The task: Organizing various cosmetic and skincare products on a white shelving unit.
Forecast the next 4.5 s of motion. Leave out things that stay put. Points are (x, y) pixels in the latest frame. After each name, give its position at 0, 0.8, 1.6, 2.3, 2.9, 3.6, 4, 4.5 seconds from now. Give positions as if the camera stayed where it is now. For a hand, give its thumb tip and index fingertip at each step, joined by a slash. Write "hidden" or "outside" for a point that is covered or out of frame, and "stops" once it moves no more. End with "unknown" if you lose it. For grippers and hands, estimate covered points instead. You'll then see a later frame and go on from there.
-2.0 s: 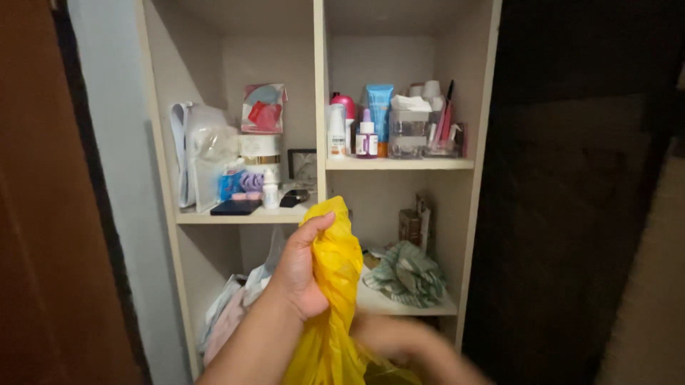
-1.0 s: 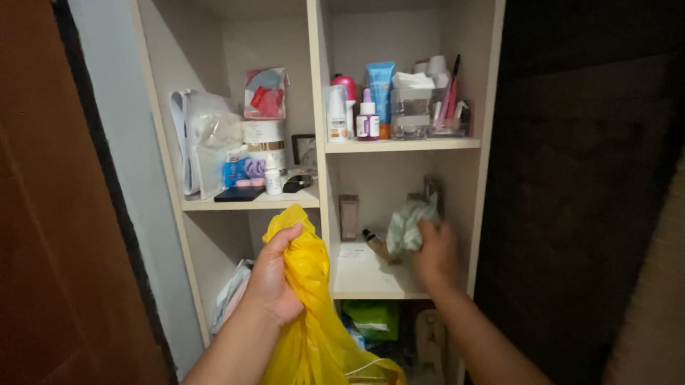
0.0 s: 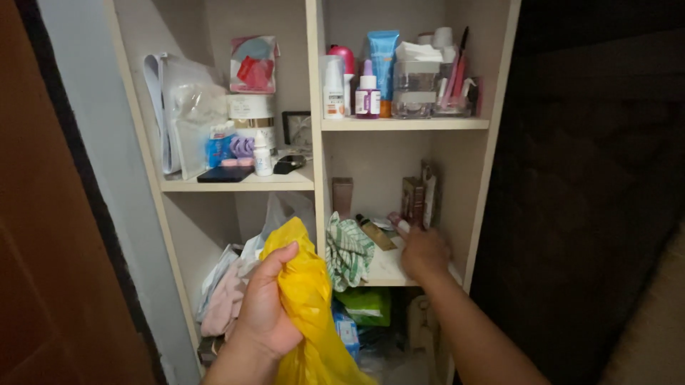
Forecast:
yellow plastic bag: (308, 315) (305, 297) (301, 298) (309, 319) (277, 342) (315, 301) (301, 303) (301, 293)
slim pink cosmetic pen: hidden (367, 210) (377, 255) (391, 315) hidden hidden hidden hidden
gold tube with black cap: (375, 232) (375, 232) (374, 273) (373, 315) hidden hidden hidden hidden
pink bottle with white cap: (399, 222) (399, 222) (399, 222) (399, 222) (399, 222) (408, 244) hidden hidden
left hand: (291, 246)/(304, 247) (294, 255)/(310, 259) (290, 267)/(307, 257) (294, 257)/(310, 259) (249, 279)/(272, 268) (300, 246)/(314, 248) (280, 256)/(297, 253) (283, 263)/(299, 251)
right hand: (409, 241)/(413, 236) (364, 226)/(380, 227) (386, 217)/(384, 212) (387, 292)/(379, 298) (375, 263)/(383, 265) (439, 242)/(437, 238) (373, 302)/(366, 295) (358, 248)/(384, 230)

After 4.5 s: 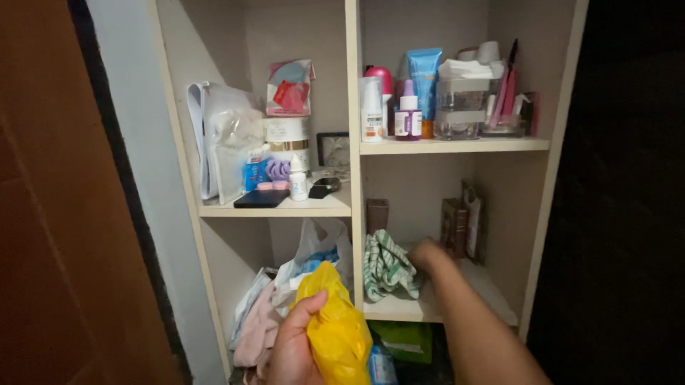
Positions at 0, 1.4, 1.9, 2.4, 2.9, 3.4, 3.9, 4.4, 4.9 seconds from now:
yellow plastic bag: (337, 329) outside outside outside hidden hidden hidden hidden hidden
green and white striped cloth: (389, 265) hidden (428, 273) (407, 292) (409, 315) (428, 257) (420, 269) (412, 253) (386, 246)
left hand: (318, 296)/(334, 283) (289, 330)/(303, 313) (238, 338)/(271, 321) (285, 358)/(297, 360) (410, 266)/(408, 250) (398, 279)/(403, 266) (405, 273)/(390, 261) (415, 302)/(415, 281) (415, 293)/(409, 275)

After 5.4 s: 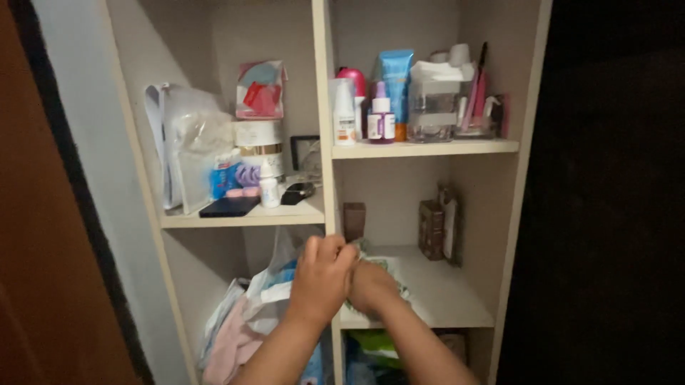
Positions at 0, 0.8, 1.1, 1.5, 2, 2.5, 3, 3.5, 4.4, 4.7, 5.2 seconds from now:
green and white striped cloth: (383, 280) (398, 260) (392, 274) (464, 307) (436, 303) (401, 300) (387, 279) (401, 290) stops
slim pinkish-beige carton: (354, 221) (354, 221) (354, 221) (354, 221) (354, 221) (354, 221) (359, 219) (382, 219) (345, 215) stops
brown hair dye box: (430, 230) (430, 230) (430, 230) (430, 230) (430, 230) (430, 230) (430, 230) (430, 230) (430, 230) (427, 211) (381, 208)
left hand: (348, 261)/(352, 249) (342, 258)/(346, 257) (340, 261)/(345, 259) (343, 263)/(349, 265) (372, 291)/(374, 280) (396, 305)/(378, 294) (386, 291)/(376, 282) stops
right hand: (340, 283)/(348, 276) (394, 273)/(393, 265) (360, 286)/(365, 273) (458, 328)/(459, 324) (382, 300)/(388, 288) (370, 214)/(373, 209) (366, 208)/(372, 208) (386, 220)/(383, 197) (383, 200)/(396, 178) (409, 203)/(419, 197) (387, 205)/(391, 197)

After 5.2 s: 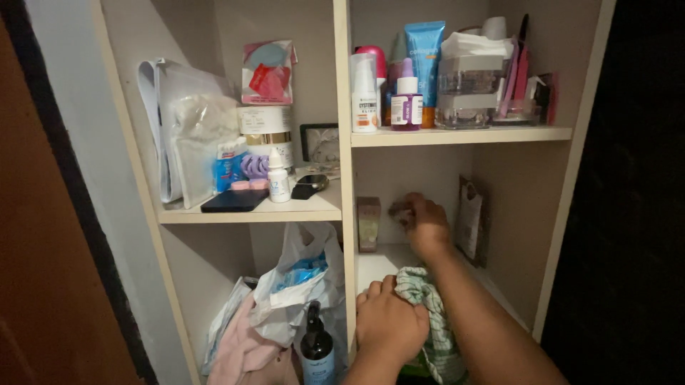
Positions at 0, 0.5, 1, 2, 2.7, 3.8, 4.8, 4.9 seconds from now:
slim pinkish-beige carton: (368, 224) (368, 224) (368, 224) (368, 224) (368, 224) (365, 224) (433, 209) (431, 207)
brown hair dye box: (405, 214) (392, 220) (393, 221) (442, 212) (450, 205) (455, 222) stops
left hand: (419, 308)/(399, 302) (414, 304)/(395, 300) (416, 304)/(398, 298) (413, 302)/(399, 295) (414, 299)/(396, 291) (393, 288)/(388, 276) (401, 285)/(395, 264) (402, 284)/(395, 263)
right hand: (411, 210)/(415, 201) (413, 223)/(415, 209) (447, 208)/(466, 184) (434, 212)/(434, 199) (443, 204)/(446, 193) (364, 227)/(371, 200) (418, 216)/(419, 208) (416, 215)/(415, 199)

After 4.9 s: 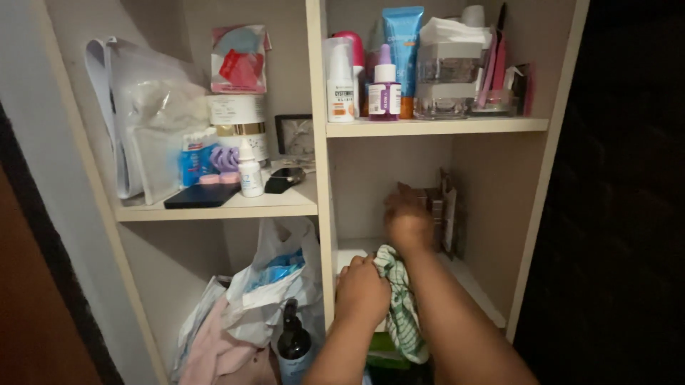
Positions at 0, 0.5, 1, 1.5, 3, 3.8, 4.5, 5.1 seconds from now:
green and white striped cloth: (399, 299) (410, 320) (422, 335) (460, 342) hidden hidden hidden hidden
slim pinkish-beige carton: (409, 201) (418, 220) stops
left hand: (379, 279)/(373, 258) (365, 273)/(360, 255) (389, 306)/(383, 282) outside outside/(255, 376) outside outside outside
right hand: (394, 209)/(393, 193) (384, 300)/(377, 250) (413, 282)/(420, 265) (431, 299)/(448, 277) outside outside outside outside

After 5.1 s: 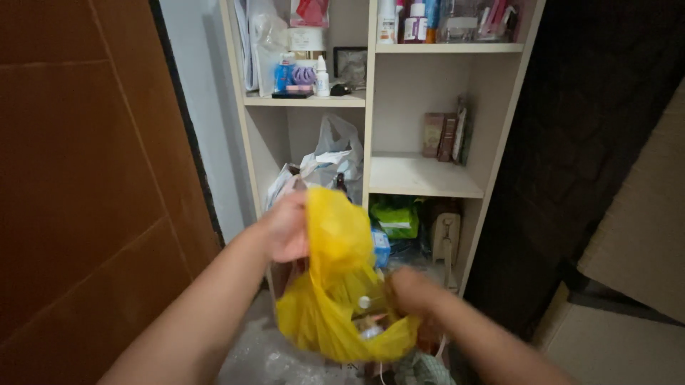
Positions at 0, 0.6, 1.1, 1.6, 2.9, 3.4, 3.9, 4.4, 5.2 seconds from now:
yellow plastic bag: (340, 283) (333, 332) (347, 304) stops
strip of gold and orange sachets: (412, 321) (386, 264) (389, 201) (397, 173) (417, 177) (394, 158) (388, 166) (387, 170) (394, 188)
left hand: (320, 193)/(350, 201) (321, 287)/(315, 293) (381, 222)/(384, 219) (389, 146)/(393, 138) (400, 179)/(398, 163) (383, 143)/(381, 138) (366, 135)/(376, 140) (368, 138)/(381, 144) (374, 174)/(383, 166)
right hand: (386, 297)/(388, 293) (389, 190)/(388, 196) (416, 115)/(415, 114) (410, 154)/(406, 131) (436, 158)/(427, 152) (411, 182)/(404, 169) (413, 178)/(399, 172) (415, 175)/(385, 184) (418, 177)/(399, 176)

